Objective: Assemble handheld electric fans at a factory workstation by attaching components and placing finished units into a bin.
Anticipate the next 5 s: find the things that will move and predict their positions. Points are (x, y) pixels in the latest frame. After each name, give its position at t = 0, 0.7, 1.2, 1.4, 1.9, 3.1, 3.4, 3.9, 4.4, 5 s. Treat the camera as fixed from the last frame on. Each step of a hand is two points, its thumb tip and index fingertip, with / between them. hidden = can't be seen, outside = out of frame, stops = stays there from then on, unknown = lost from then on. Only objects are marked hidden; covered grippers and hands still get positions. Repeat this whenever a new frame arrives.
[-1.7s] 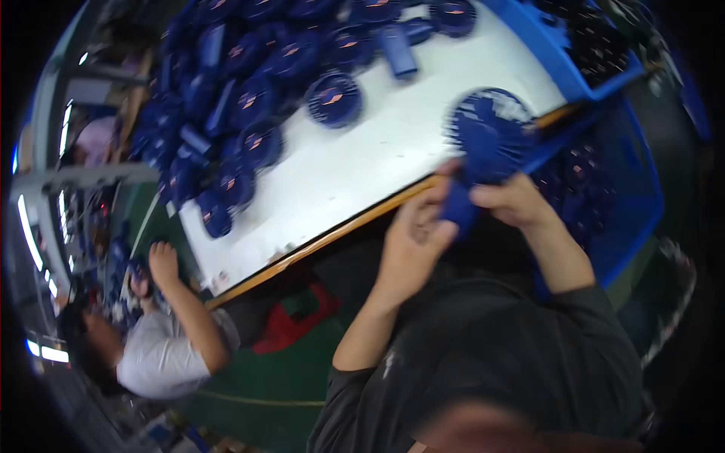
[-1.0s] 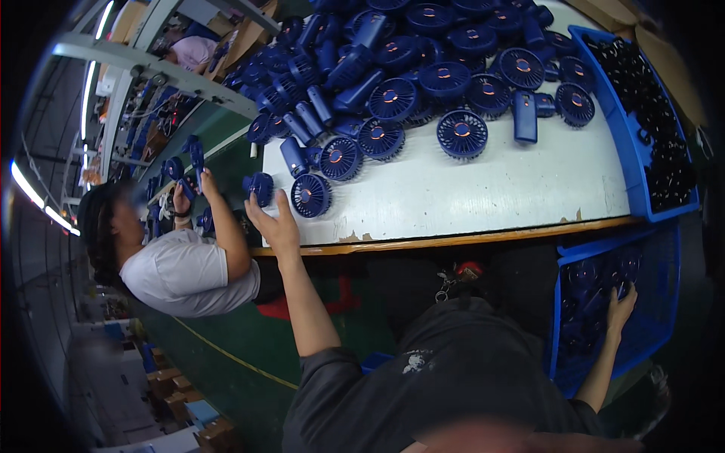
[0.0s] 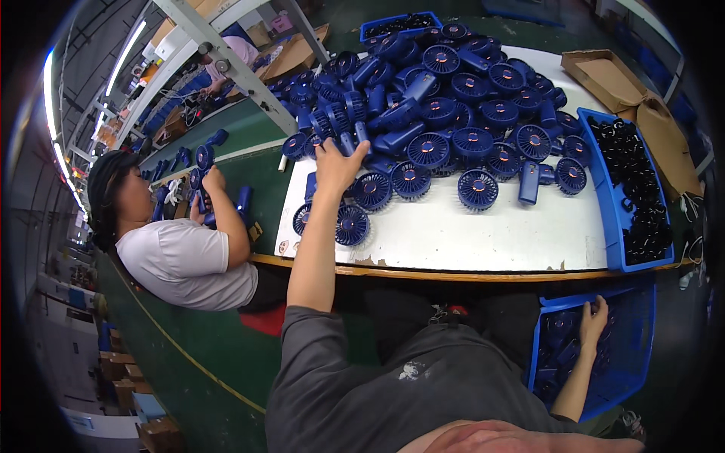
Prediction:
blue handheld fan: (306, 214) (306, 214) (306, 214) (306, 214) (306, 214) (310, 228) (295, 248) (336, 213) (498, 84) (525, 73)
blue handheld fan: (349, 222) (349, 222) (349, 222) (349, 222) hidden (341, 225) (318, 237) (354, 208) (532, 74) (544, 84)
bunch of blue handheld fans: (340, 120) (354, 66) (542, 46) (542, 56) (551, 73) hidden hidden hidden hidden hidden
blue handheld fan: (369, 190) (369, 190) (369, 190) (369, 190) (369, 190) (369, 190) (361, 185) (537, 101) (570, 105) hidden
left hand: (365, 146)/(325, 139) (371, 99)/(350, 91) (534, 75)/(521, 41) (531, 79)/(524, 50) (548, 113)/(545, 91) (331, 193)/(319, 194) (303, 206)/(304, 210) (332, 155)/(340, 153) (508, 47)/(473, 42) (534, 79)/(514, 56)
right hand: (589, 305)/(599, 296) (561, 309)/(566, 300) (545, 326)/(551, 318) (545, 336)/(550, 329) (542, 320)/(546, 311) (412, 241)/(410, 217) (359, 219)/(362, 184) (524, 131)/(545, 103) (570, 121)/(577, 111) (544, 296)/(544, 286)

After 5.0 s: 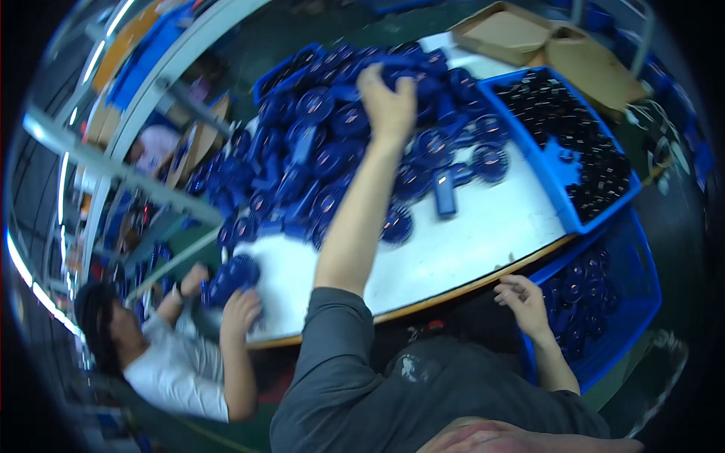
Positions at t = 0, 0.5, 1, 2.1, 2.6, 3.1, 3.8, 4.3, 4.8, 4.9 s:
pair of blue handheld fans: (231, 280) (231, 280) (250, 279) (236, 240) (426, 36) (452, 42) hidden hidden hidden hidden
blue handheld fan: hidden (298, 252) (291, 250) (394, 171) (487, 58) (477, 70) hidden hidden hidden hidden
left hand: (406, 84)/(378, 70) (310, 281)/(271, 278) (287, 281)/(266, 283) (256, 272)/(238, 247) (425, 73)/(398, 51) (457, 65)/(445, 50) (385, 210)/(385, 186) (280, 247)/(264, 231) (318, 257)/(299, 231) (328, 262)/(311, 238)
right hand: (503, 293)/(500, 281) (456, 310)/(451, 298) (324, 289)/(327, 262) (443, 215)/(441, 200) (493, 62)/(495, 71) (480, 68)/(487, 80) (482, 76)/(481, 74) (441, 306)/(432, 298) (439, 320)/(433, 314) (429, 323)/(423, 315)

